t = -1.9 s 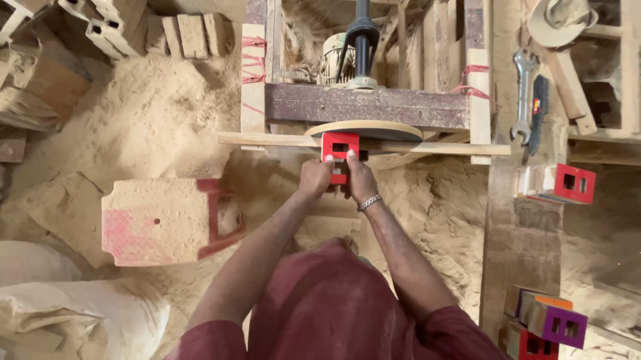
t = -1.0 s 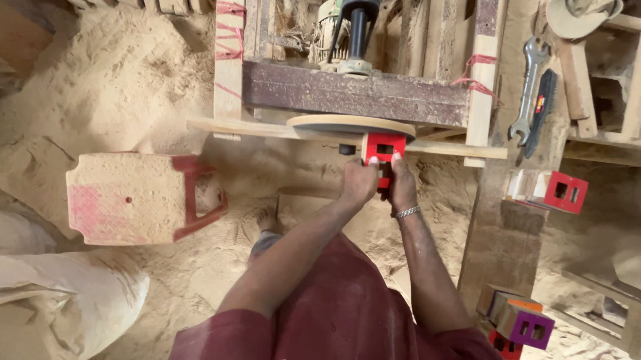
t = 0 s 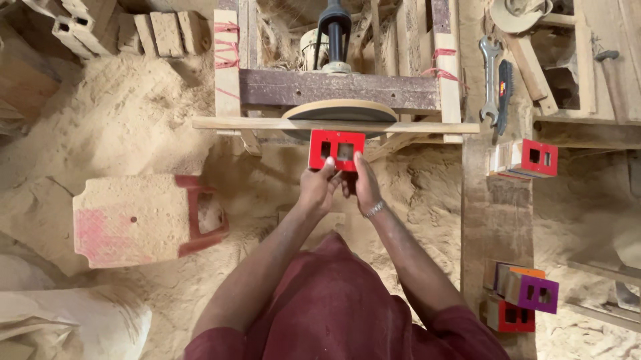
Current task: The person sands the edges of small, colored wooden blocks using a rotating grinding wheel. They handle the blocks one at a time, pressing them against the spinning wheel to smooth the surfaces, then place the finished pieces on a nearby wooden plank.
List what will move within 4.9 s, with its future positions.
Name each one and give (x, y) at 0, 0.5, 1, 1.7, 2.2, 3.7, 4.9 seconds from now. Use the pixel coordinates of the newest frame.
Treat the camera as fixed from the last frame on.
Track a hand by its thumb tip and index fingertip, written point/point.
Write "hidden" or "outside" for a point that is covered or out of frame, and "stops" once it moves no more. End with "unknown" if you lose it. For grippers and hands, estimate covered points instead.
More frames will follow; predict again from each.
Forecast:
red-faced wooden block: (337, 151) (322, 132) (357, 129) (390, 180) (352, 163) (381, 130) (338, 122)
left hand: (329, 160)/(333, 158) (319, 139)/(321, 136) (356, 135)/(359, 138) (372, 190)/(333, 161) (341, 161)/(342, 166) (373, 132)/(374, 145) (336, 124)/(342, 125)
right hand: (361, 154)/(344, 166) (344, 128)/(331, 150) (380, 126)/(364, 139) (401, 183)/(416, 184) (363, 161)/(349, 175) (395, 122)/(382, 147) (359, 122)/(351, 129)

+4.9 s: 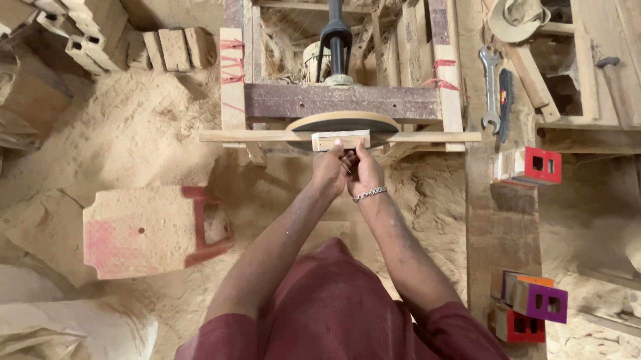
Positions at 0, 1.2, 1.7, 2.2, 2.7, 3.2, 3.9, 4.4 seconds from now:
red-faced wooden block: (340, 141) (400, 136) (528, 290) (486, 325) (540, 337) stops
red-faced wooden block: (539, 165) (539, 165) (539, 165) (539, 165) (532, 169) (415, 248) (322, 183) (304, 148)
left hand: (338, 142)/(344, 143) (398, 141)/(403, 142) (414, 247)/(413, 246) (469, 174)/(485, 151) (490, 177)/(495, 162) (386, 265)/(398, 239) (309, 184)/(318, 188) (291, 151)/(296, 163)
right hand: (361, 140)/(353, 148) (434, 147)/(412, 146) (502, 291)/(503, 295) (460, 327)/(475, 328) (503, 307)/(521, 312) (413, 249)/(401, 251) (348, 181)/(332, 191) (328, 149)/(319, 168)

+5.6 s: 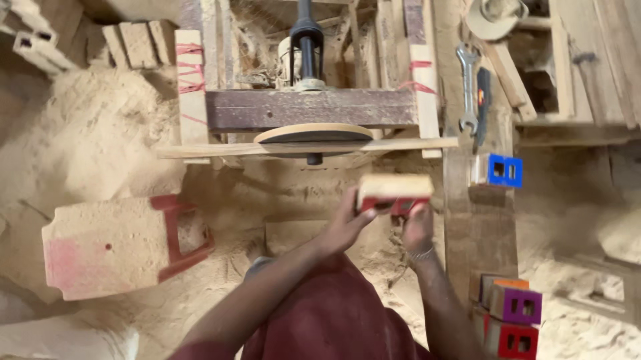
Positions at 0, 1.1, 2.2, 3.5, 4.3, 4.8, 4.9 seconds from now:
red-faced wooden block: (395, 194) (336, 156) (303, 176) (367, 162) (300, 165) (332, 151) (339, 150)
left hand: (375, 208)/(371, 185) (330, 159)/(331, 165) (300, 168)/(314, 178) (368, 162)/(370, 168) (299, 162)/(306, 177) (331, 154)/(332, 164) (337, 153)/(338, 164)
right hand: (424, 202)/(402, 189) (362, 152)/(352, 169) (322, 163)/(309, 179) (387, 152)/(373, 167) (319, 154)/(309, 176) (353, 146)/(340, 168) (361, 147)/(349, 168)

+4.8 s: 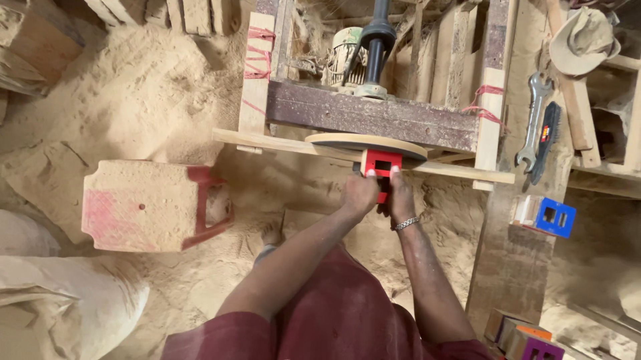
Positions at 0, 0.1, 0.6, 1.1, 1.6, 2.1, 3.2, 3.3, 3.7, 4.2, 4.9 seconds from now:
red-faced wooden block: (381, 173) (388, 172) (382, 225) (340, 185) (337, 159) (379, 164) (356, 186) (347, 171) (354, 163) (405, 162) (369, 231)
left hand: (372, 168)/(368, 177) (378, 169)/(374, 178) (370, 227)/(372, 212) (327, 191)/(334, 189) (328, 165)/(336, 164) (371, 169)/(377, 174) (342, 191)/(347, 186) (335, 176)/(342, 175) (345, 167)/(352, 169) (399, 165)/(404, 169) (360, 236)/(361, 223)
right hand: (397, 165)/(377, 183) (404, 167)/(385, 185) (392, 219)/(397, 217) (369, 190)/(347, 198) (360, 159)/(344, 169) (405, 163)/(385, 169) (381, 191)/(366, 198) (371, 175)/(359, 188) (378, 160)/(361, 167) (431, 161)/(413, 165) (375, 239)/(372, 221)

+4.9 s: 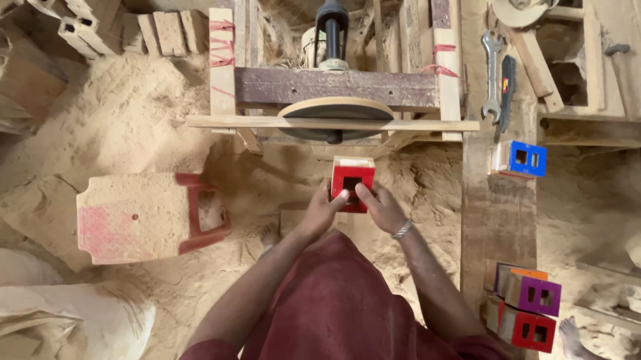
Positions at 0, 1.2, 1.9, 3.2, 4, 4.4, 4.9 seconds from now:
red-faced wooden block: (353, 184) (352, 128) (397, 136) (336, 117) (367, 110) (414, 132) (511, 263)
left hand: (346, 191)/(346, 181) (345, 132)/(346, 145) (389, 134)/(392, 153) (337, 121)/(341, 126) (366, 114)/(371, 123) (396, 142)/(400, 147) (405, 236)/(403, 236)
right hand: (357, 185)/(354, 175) (367, 125)/(355, 149) (408, 133)/(398, 153) (358, 123)/(349, 128) (388, 115)/(379, 124) (450, 153)/(416, 145) (475, 260)/(484, 269)

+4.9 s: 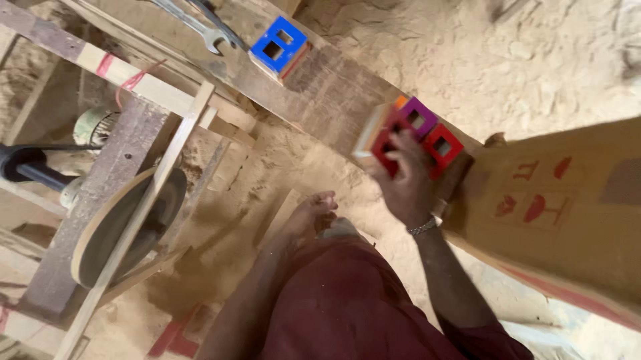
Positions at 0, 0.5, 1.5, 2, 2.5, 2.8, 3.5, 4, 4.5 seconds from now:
red-faced wooden block: (387, 139) (422, 102) (454, 105) stops
blue-faced wooden block: (278, 44) (278, 44) (231, 238) (223, 265) (180, 251) (185, 235) (218, 179) (214, 272) (181, 248)
left hand: (331, 198)/(334, 193) (298, 209)/(302, 210) (269, 233)/(258, 218) (246, 258)/(242, 249) (197, 242)/(212, 231) (209, 225)/(222, 220) (222, 176)/(235, 180) (230, 265)/(223, 251) (202, 238)/(218, 232)
right hand: (371, 165)/(386, 158) (390, 116)/(408, 101) (268, 245)/(268, 233) (252, 223)/(252, 228) (196, 217)/(210, 227) (201, 203)/(216, 214) (224, 153)/(237, 166) (239, 236)/(231, 229) (202, 212)/(222, 225)

